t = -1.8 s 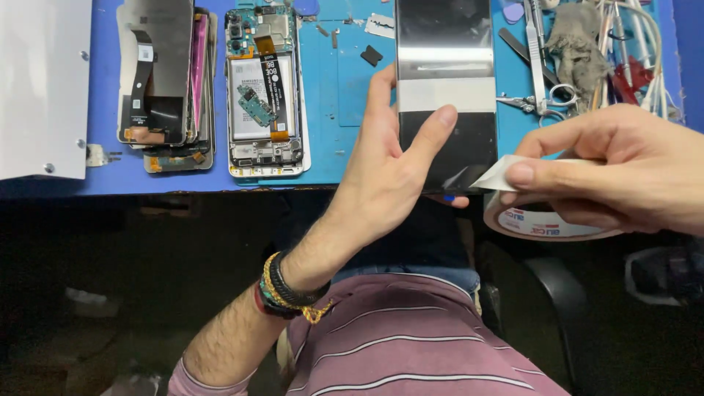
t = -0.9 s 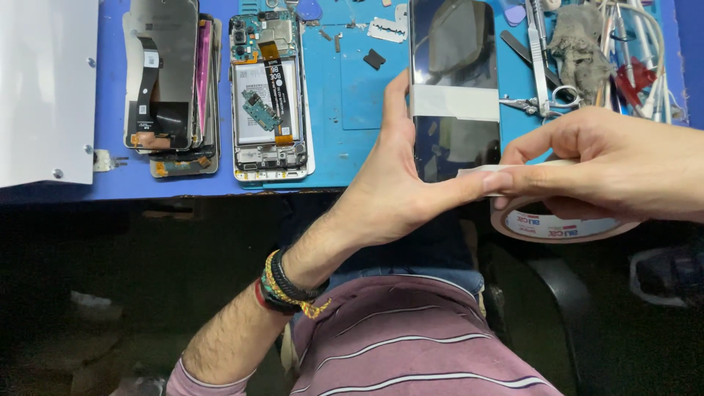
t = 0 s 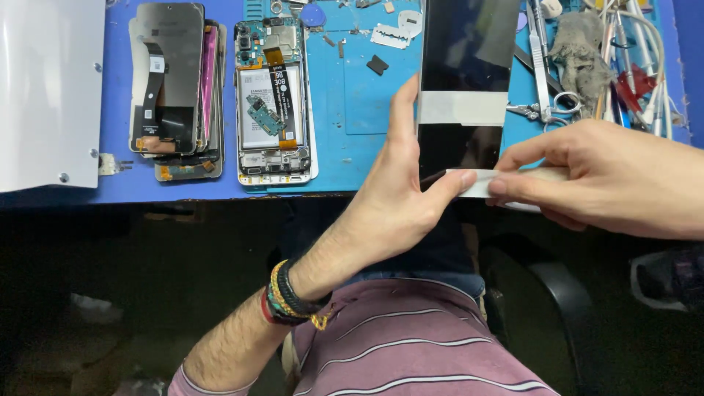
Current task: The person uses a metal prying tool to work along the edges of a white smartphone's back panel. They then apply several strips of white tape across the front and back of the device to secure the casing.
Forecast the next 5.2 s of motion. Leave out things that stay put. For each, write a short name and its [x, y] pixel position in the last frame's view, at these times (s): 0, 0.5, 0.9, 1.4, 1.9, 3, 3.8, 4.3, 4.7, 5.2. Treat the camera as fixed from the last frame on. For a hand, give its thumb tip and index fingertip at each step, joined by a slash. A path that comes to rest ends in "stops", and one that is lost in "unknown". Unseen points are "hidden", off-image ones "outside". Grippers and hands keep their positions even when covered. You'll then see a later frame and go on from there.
white smartphone with black screen: [464, 93] [469, 95] [471, 98] [454, 122] [444, 128] [440, 116] [467, 100] [461, 77] [443, 103] [431, 118]
roll of white masking tape: [550, 187] [610, 205] [613, 214] [545, 224] [548, 220] [554, 218] [541, 188] [536, 178] [522, 199] [537, 212]
left hand: [463, 177]/[433, 67] [478, 203]/[431, 93] [472, 224]/[436, 104] [498, 254]/[463, 121] [483, 237]/[461, 138] [482, 242]/[455, 128] [485, 236]/[452, 30] [468, 204]/[465, 81] [457, 228]/[466, 108] [462, 245]/[459, 120]
right hand: [501, 191]/[508, 222] [541, 219]/[536, 229] [551, 228]/[541, 251] [498, 231]/[515, 255] [501, 224]/[516, 247] [502, 221]/[499, 244] [513, 231]/[502, 230] [494, 190]/[486, 206] [489, 211]/[478, 231] [501, 219]/[477, 239]

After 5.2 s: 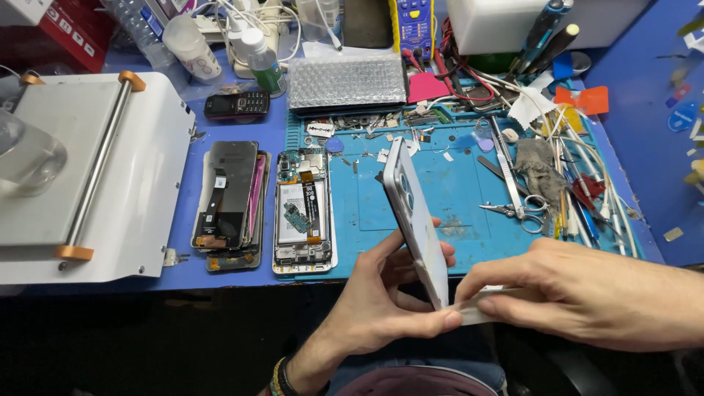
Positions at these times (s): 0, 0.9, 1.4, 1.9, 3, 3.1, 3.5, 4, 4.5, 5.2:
white smartphone with black screen: [418, 224] [410, 236] [413, 238] [404, 239] [416, 233] [412, 236] [408, 230] [409, 220] [430, 209] [443, 209]
roll of white masking tape: [517, 297] [539, 266] [531, 266] [523, 273] [530, 293] [524, 300] [514, 302] [511, 273] [526, 287] [508, 282]
left hand: [451, 326]/[441, 224] [453, 331]/[449, 232] [461, 323]/[455, 238] [455, 306]/[451, 243] [415, 320]/[428, 279] [425, 321]/[430, 279] [457, 325]/[445, 278] [459, 302]/[452, 266] [461, 304]/[452, 236] [452, 305]/[439, 191]
right hand: [488, 304]/[473, 323] [506, 286]/[514, 302] [495, 286]/[505, 294] [492, 285]/[498, 286] [487, 309]/[484, 330] [483, 310]/[484, 327] [475, 313]/[474, 331] [480, 291]/[473, 288] [487, 292]/[480, 312] [475, 291]/[481, 307]

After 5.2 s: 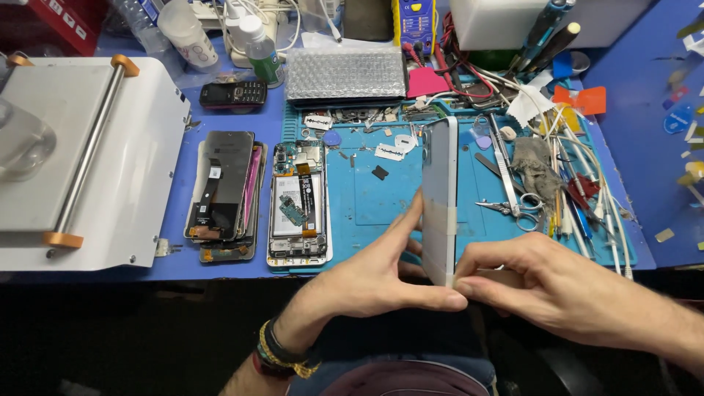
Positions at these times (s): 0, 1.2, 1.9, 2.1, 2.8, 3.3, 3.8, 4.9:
white smartphone with black screen: [440, 205] [417, 218] [394, 221] [400, 228] [396, 236] [399, 222] [390, 230] [391, 208]
roll of white masking tape: [504, 279] [498, 292] [529, 254] [529, 254] [520, 257] [518, 259] [497, 279] [503, 265]
left hand: [448, 301]/[436, 187] [449, 315]/[426, 205] [445, 323]/[424, 213] [449, 336]/[434, 218] [446, 336]/[446, 243] [432, 315]/[446, 279] [447, 298]/[439, 278] [435, 290]/[437, 257]
right hand: [470, 288]/[476, 304] [481, 308]/[466, 323] [503, 277]/[510, 286] [498, 276]/[508, 282] [480, 273]/[494, 278] [480, 279]/[482, 278] [461, 289]/[462, 304] [468, 267]/[457, 282]

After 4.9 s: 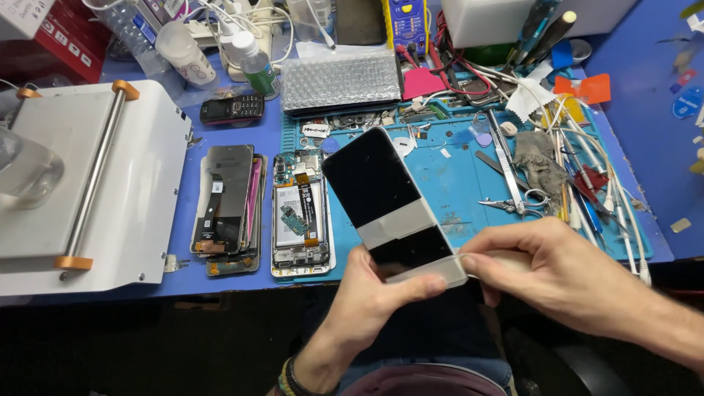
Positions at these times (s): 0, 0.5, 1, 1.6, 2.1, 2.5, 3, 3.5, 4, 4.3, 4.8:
white smartphone with black screen: [391, 211] [389, 212] [393, 213] [344, 207] [366, 203] [389, 204] [389, 204] [409, 223] [451, 286] [460, 314] [466, 329]
roll of white masking tape: [508, 263] [494, 264] [505, 268] [515, 223] [519, 230] [496, 244] [501, 239] [499, 254] [516, 240] [523, 260] [527, 265]
left hand: [439, 291]/[440, 258] [456, 280]/[452, 256] [461, 275]/[452, 253] [429, 262]/[422, 241] [430, 242]/[427, 235] [450, 253]/[446, 242] [451, 245]/[445, 241] [451, 271]/[454, 246] [464, 341]/[455, 291] [409, 239]/[416, 270] [414, 255]/[412, 287]
right hand: [473, 266]/[462, 281] [474, 277]/[461, 278] [477, 280]/[479, 284] [518, 210]/[498, 215] [480, 256]/[488, 197] [466, 259]/[455, 221] [466, 254]/[475, 214] [477, 276]/[466, 220] [491, 256]/[488, 195] [497, 270]/[495, 214] [502, 280]/[495, 219]

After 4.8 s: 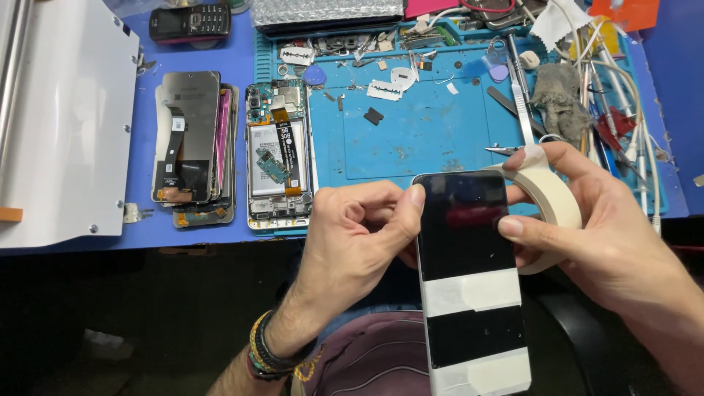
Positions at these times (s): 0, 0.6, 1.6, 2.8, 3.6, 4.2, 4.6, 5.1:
white smartphone with black screen: [470, 282] [459, 250] [463, 246] [424, 206] [449, 235] [452, 259] [450, 261] [451, 265]
roll of white masking tape: [541, 215] [559, 202] [560, 197] [562, 199] [562, 196] [554, 207] [554, 211] [552, 214]
left hand: [419, 200]/[415, 237] [434, 205]/[453, 184] [456, 229]/[459, 154] [467, 224]/[461, 216] [468, 231]/[446, 166] [478, 211]/[448, 193] [480, 208]/[445, 203] [485, 212]/[443, 210]
right hand: [511, 230]/[509, 161] [514, 240]/[557, 152] [521, 222]/[555, 139] [508, 235]/[507, 204] [514, 205]/[508, 212] [511, 213]/[509, 220] [512, 219]/[509, 223] [507, 223]/[506, 227]

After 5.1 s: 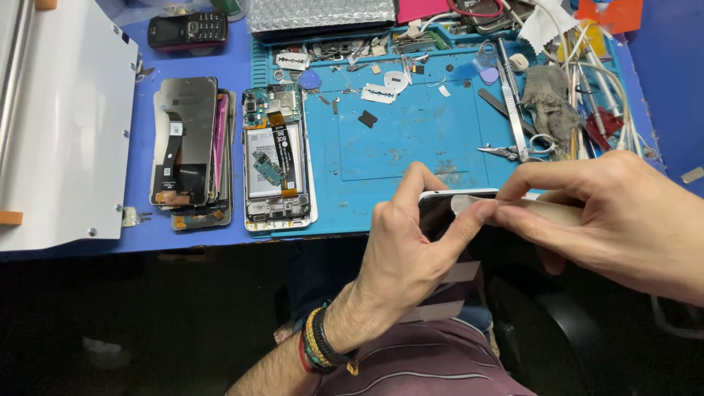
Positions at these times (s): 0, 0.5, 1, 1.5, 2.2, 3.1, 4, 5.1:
white smartphone with black screen: [453, 267] [445, 243] [444, 279] [444, 277] [454, 278] [443, 288] [428, 276] [428, 308]
roll of white masking tape: [552, 215] [554, 208] [579, 197] [578, 195] [562, 219] [544, 233] [520, 208] [533, 218]
left hand: [487, 214]/[444, 213] [469, 196]/[434, 197] [453, 183]/[426, 207] [446, 179]/[424, 202] [456, 219]/[453, 207] [481, 261]/[444, 227] [455, 214]/[443, 206] [452, 222]/[445, 209]
right hand: [507, 225]/[507, 229] [518, 208]/[512, 194] [538, 197]/[511, 195] [533, 194]/[503, 197] [513, 235]/[504, 238] [509, 251]/[497, 256] [476, 216]/[471, 225] [491, 221]/[475, 231]

